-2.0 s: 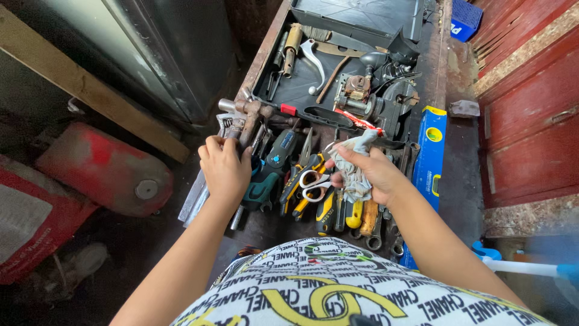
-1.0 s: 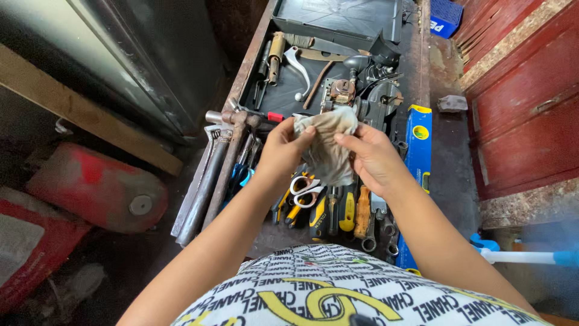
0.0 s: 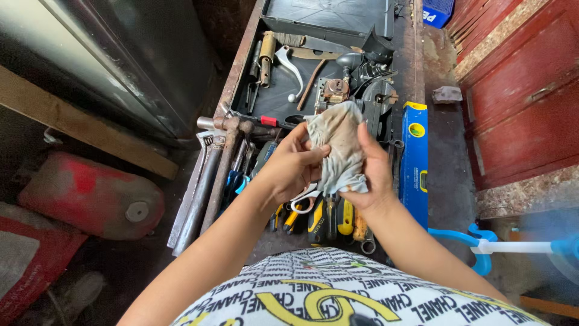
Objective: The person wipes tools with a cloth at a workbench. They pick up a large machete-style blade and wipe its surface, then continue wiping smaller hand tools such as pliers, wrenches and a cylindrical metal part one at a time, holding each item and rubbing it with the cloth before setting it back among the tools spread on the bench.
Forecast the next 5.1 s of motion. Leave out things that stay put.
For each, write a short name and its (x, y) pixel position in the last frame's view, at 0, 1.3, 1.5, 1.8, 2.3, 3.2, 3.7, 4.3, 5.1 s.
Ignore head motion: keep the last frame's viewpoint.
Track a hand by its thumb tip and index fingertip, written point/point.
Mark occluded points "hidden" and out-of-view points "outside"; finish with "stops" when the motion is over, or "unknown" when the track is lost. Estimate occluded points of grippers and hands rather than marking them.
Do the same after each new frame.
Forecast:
stained pale cloth: (338, 147) (357, 141) (356, 129) (356, 118) (365, 125) (362, 138) (353, 187) (359, 160) (392, 105)
knife with dark wrapped handle: (309, 43) (309, 43) (309, 43) (309, 43) (312, 29) (366, 93) (372, 147) (370, 128) (369, 123)
left hand: (327, 148)/(326, 127) (294, 81)/(289, 72) (287, 79)/(289, 59) (282, 62)/(286, 49) (291, 41)/(292, 32) (338, 148)/(337, 144) (336, 190)/(324, 175) (348, 180)/(340, 169) (346, 154)/(333, 147)
right hand: (363, 125)/(331, 123) (366, 128)/(358, 122) (366, 116)/(357, 110) (365, 105)/(358, 99) (380, 109)/(368, 104) (364, 158)/(357, 115) (356, 160)/(351, 153) (364, 138)/(360, 131) (402, 89)/(400, 82)

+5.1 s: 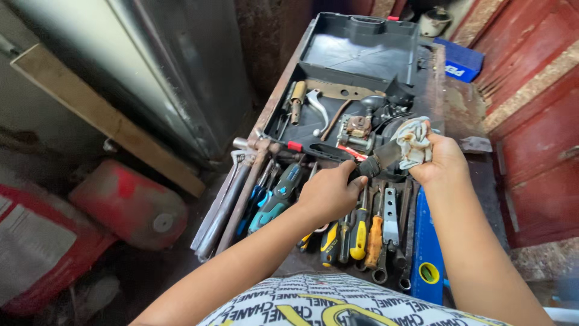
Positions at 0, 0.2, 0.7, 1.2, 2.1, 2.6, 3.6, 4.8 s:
stained pale cloth: (413, 142) (429, 145) (452, 138) (406, 141) (370, 167) (363, 143) (406, 140) (398, 150)
knife with dark wrapped handle: (389, 155) (402, 157) (391, 90) (453, 108) (386, 108) (391, 105) (412, 109) (365, 112)
left hand: (364, 180)/(352, 173) (373, 181)/(362, 173) (367, 144)/(360, 148) (379, 184)/(396, 139) (360, 180)/(345, 152) (352, 172)/(346, 156) (384, 160)/(392, 169) (380, 144)/(384, 154)
right hand: (424, 128)/(422, 122) (440, 132)/(438, 126) (502, 130)/(465, 107) (415, 135)/(411, 132) (378, 136)/(365, 133) (384, 117)/(358, 127) (399, 137)/(394, 126) (404, 145)/(392, 145)

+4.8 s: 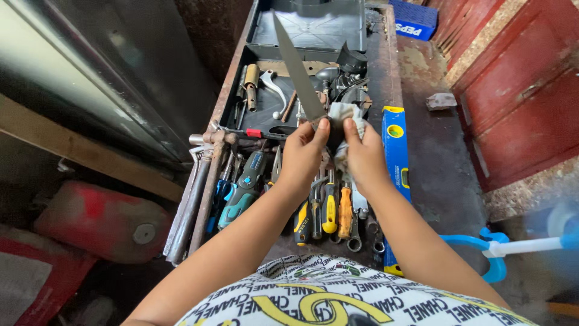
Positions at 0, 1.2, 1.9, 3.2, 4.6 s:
stained pale cloth: (345, 122) (328, 133) (360, 133) (421, 240) (371, 160)
knife with dark wrapped handle: (305, 91) (261, 79) (261, 95) (398, 182) (390, 145)
left hand: (325, 120)/(332, 129) (272, 96)/(288, 95) (264, 95)/(279, 92) (319, 152)/(317, 166) (282, 88)/(285, 93)
right hand: (349, 117)/(340, 118) (343, 108)/(319, 111) (374, 120)/(372, 114) (409, 222)/(406, 231) (380, 138)/(372, 137)

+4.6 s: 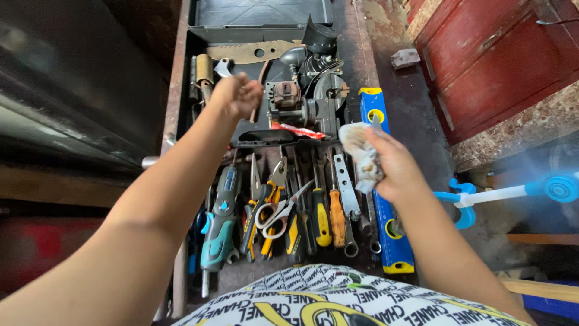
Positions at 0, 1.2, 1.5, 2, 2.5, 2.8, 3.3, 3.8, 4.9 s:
stained pale cloth: (362, 156) (347, 132) (350, 135) (357, 132) (353, 175) (361, 141) (358, 147) (332, 167) (309, 177)
large machete-style blade with holes: (255, 53) (254, 44) (253, 45) (222, 5) (281, 73) (257, 110) (182, 140) (209, 126) (177, 146)
left hand: (243, 73)/(248, 78) (249, 48)/(252, 51) (245, 52)/(249, 52) (205, 14)/(210, 17) (262, 57)/(271, 62) (278, 110)/(281, 101) (234, 121)/(223, 108) (260, 131)/(254, 116) (235, 131)/(228, 122)
right hand: (369, 131)/(359, 129) (350, 112)/(341, 111) (354, 114)/(343, 114) (379, 111)/(354, 108) (348, 158)/(346, 110) (342, 166)/(347, 130) (373, 145)/(349, 120) (344, 139)/(341, 148) (323, 141)/(303, 134)

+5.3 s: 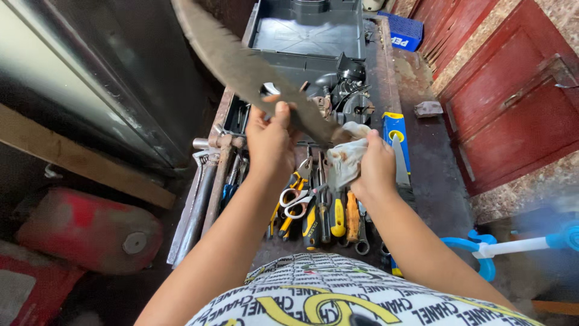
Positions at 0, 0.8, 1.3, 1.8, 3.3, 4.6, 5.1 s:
stained pale cloth: (347, 156) (361, 145) (381, 118) (357, 138) (337, 129) (454, 69) (438, 82)
large machete-style blade with holes: (262, 81) (330, 80) (374, 59) (374, 59) (394, 91) (378, 102) (383, 104)
left hand: (281, 106)/(277, 98) (328, 104)/(333, 99) (352, 141)/(344, 147) (331, 139)/(331, 134) (320, 147)/(331, 140) (305, 155)/(310, 158) (310, 153)/(316, 156)
right hand: (373, 133)/(353, 130) (341, 156)/(335, 137) (363, 118)/(372, 104) (365, 123)/(361, 108) (350, 139)/(335, 123) (457, 79)/(457, 65) (448, 88)/(448, 78)

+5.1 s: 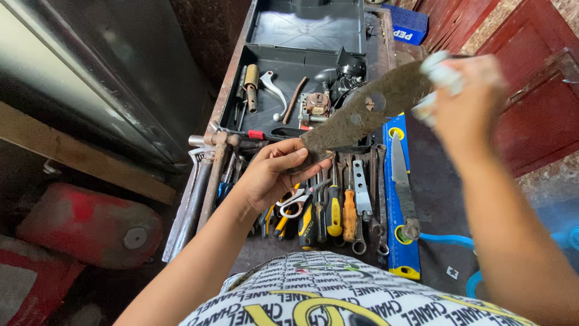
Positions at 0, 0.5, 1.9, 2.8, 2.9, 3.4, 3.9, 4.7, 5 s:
stained pale cloth: (438, 77) (457, 81) (381, 114) (388, 131) (389, 130) (327, 119) (327, 164) (310, 132) (349, 138)
large machete-style blade with holes: (380, 100) (389, 99) (369, 93) (383, 89) (385, 88) (368, 68) (351, 73) (358, 71) (350, 63)
left hand: (305, 150)/(311, 153) (313, 150)/(323, 153) (313, 149)/(316, 132) (299, 140)/(302, 152) (295, 137)/(305, 149) (289, 126)/(303, 133) (283, 129)/(297, 136) (291, 129)/(306, 139) (285, 124)/(300, 131)
right hand: (447, 82)/(447, 72) (456, 86)/(459, 76) (425, 72)/(397, 67) (402, 95)/(394, 75) (403, 99)/(397, 77) (337, 129)/(329, 107) (332, 164)/(319, 154) (304, 137)/(306, 127) (338, 139)/(340, 135)

